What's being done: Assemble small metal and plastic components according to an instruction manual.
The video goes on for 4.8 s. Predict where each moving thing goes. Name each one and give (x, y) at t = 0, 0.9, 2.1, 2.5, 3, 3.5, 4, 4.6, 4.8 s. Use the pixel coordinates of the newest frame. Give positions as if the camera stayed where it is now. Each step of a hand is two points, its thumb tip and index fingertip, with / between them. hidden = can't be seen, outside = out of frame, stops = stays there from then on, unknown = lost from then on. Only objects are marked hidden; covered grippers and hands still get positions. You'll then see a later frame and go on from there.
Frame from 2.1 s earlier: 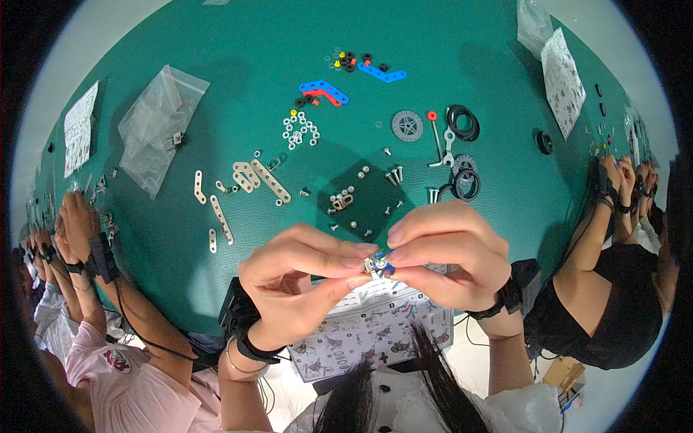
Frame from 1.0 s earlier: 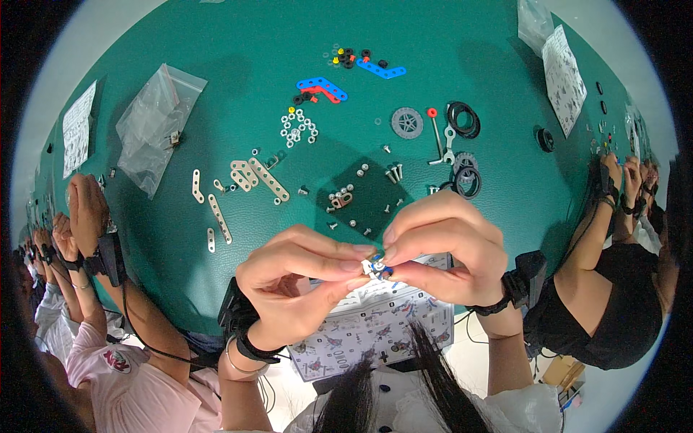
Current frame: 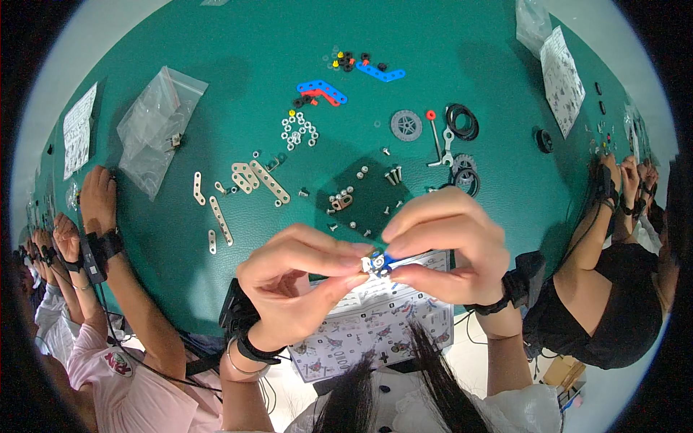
blue strip and metal bracket assembly: (378, 264) (382, 256) (385, 270) (385, 265) (383, 257) (367, 234) (368, 222) (361, 210) (361, 217)
left hand: (362, 283)/(351, 271) (364, 270)/(359, 243) (365, 281)/(360, 265) (364, 276)/(358, 257) (371, 281)/(366, 244) (360, 247)/(368, 226) (361, 219)/(371, 224) (362, 225)/(368, 214) (363, 240)/(364, 235)
right hand: (383, 277)/(391, 253) (383, 276)/(384, 241) (389, 293)/(390, 260) (389, 283)/(393, 247) (393, 273)/(386, 240) (383, 252)/(382, 224) (398, 233)/(386, 224) (393, 230)/(379, 225) (394, 235)/(373, 233)

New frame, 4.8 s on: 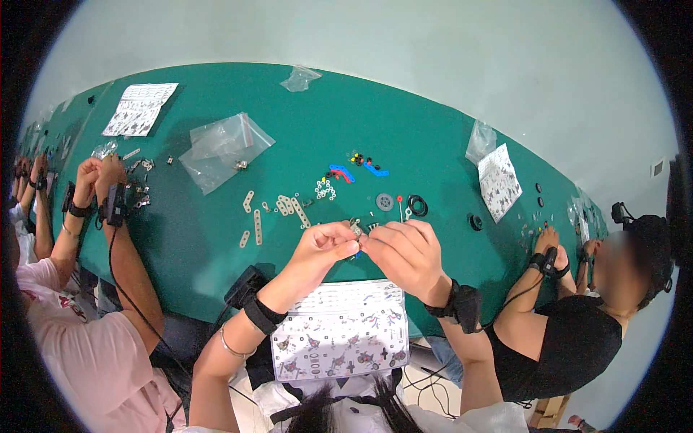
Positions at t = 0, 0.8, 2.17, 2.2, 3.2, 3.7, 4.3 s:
right hand: (373, 253)/(364, 241) (365, 250)/(365, 242) (372, 264)/(366, 244) (372, 264)/(366, 244) (363, 257)/(365, 244) (360, 253)/(364, 240) (360, 247)/(361, 232)

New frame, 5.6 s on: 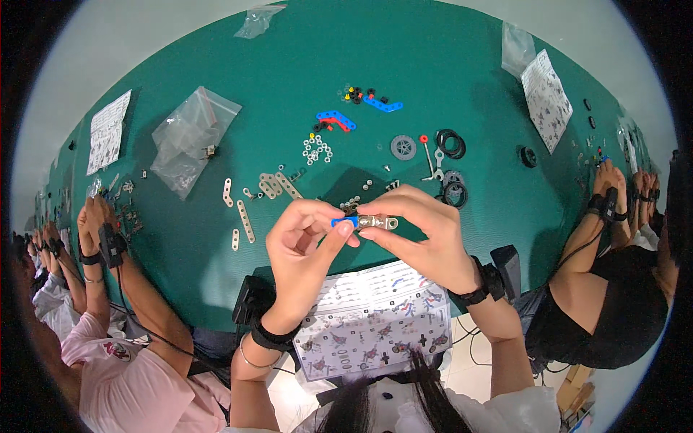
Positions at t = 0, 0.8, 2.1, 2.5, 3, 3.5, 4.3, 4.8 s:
blue strip and metal bracket assembly: (364, 222) (364, 221) (354, 224) (355, 231) (356, 235) (357, 234) (284, 172) (267, 140)
left hand: (351, 227)/(338, 214) (348, 229)/(332, 222) (355, 235)/(349, 212) (357, 242)/(352, 215) (359, 245)/(354, 218) (361, 244)/(354, 218) (290, 185)/(283, 169) (264, 152)/(254, 134)
right hand: (369, 234)/(366, 209) (370, 236)/(369, 209) (380, 221)/(369, 209) (379, 226)/(370, 215) (380, 224)/(371, 218) (380, 229)/(370, 215) (391, 193)/(383, 185) (381, 212)/(376, 205)

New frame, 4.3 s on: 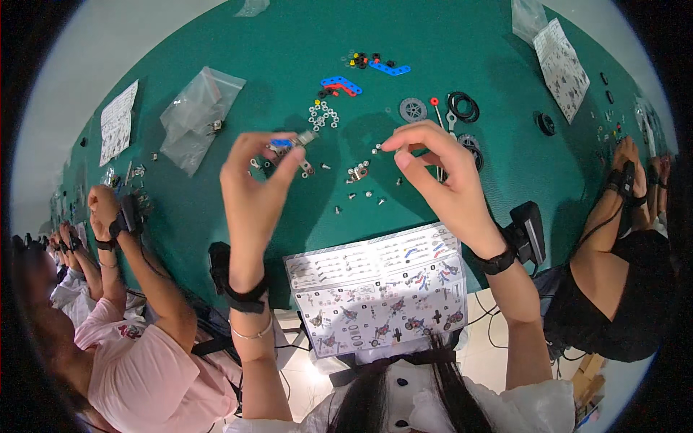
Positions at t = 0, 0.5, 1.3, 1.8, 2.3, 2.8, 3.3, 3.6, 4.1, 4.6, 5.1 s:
blue strip and metal bracket assembly: (291, 141) (275, 113) hidden hidden hidden hidden hidden hidden hidden (402, 150) hidden
left hand: (298, 154)/(290, 138) (273, 125)/(262, 107) (284, 115)/(274, 101) (276, 112)/(272, 108) (281, 114)/(278, 111) (273, 103)/(268, 100) (269, 106)/(261, 106) (261, 100)/(252, 99) (296, 113)/(283, 104) (360, 179)/(351, 161) (359, 167)/(345, 152)
right hand: (400, 156)/(391, 148) (390, 176)/(384, 169) (417, 157)/(406, 141) (417, 155)/(399, 146) (414, 159)/(395, 153) (446, 151)/(419, 146) (444, 156)/(419, 157) (424, 152)/(422, 161) (427, 141)/(418, 143) (397, 122)/(397, 163) (394, 124)/(401, 163)

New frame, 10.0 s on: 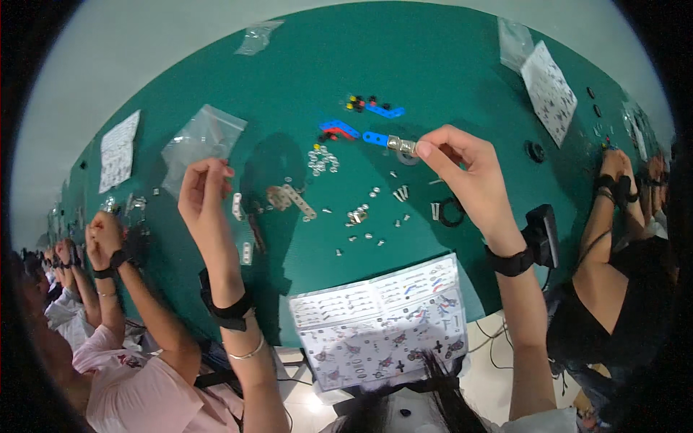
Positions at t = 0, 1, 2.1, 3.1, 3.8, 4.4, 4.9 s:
blue strip and metal bracket assembly: (393, 143) (268, 127) (272, 128) hidden hidden hidden hidden
small metal bracket assembly with screws: (239, 160) (270, 147) (273, 145) hidden hidden hidden hidden
left hand: (220, 165)/(226, 163) (265, 159)/(256, 138) (301, 186)/(304, 172) (293, 179)/(299, 166) stops
right hand: (419, 148)/(419, 154) (295, 131)/(299, 129) (404, 171)/(401, 164) (392, 179)/(390, 172) (394, 167)/(392, 164) (391, 162)/(387, 159) (397, 153)/(394, 147)

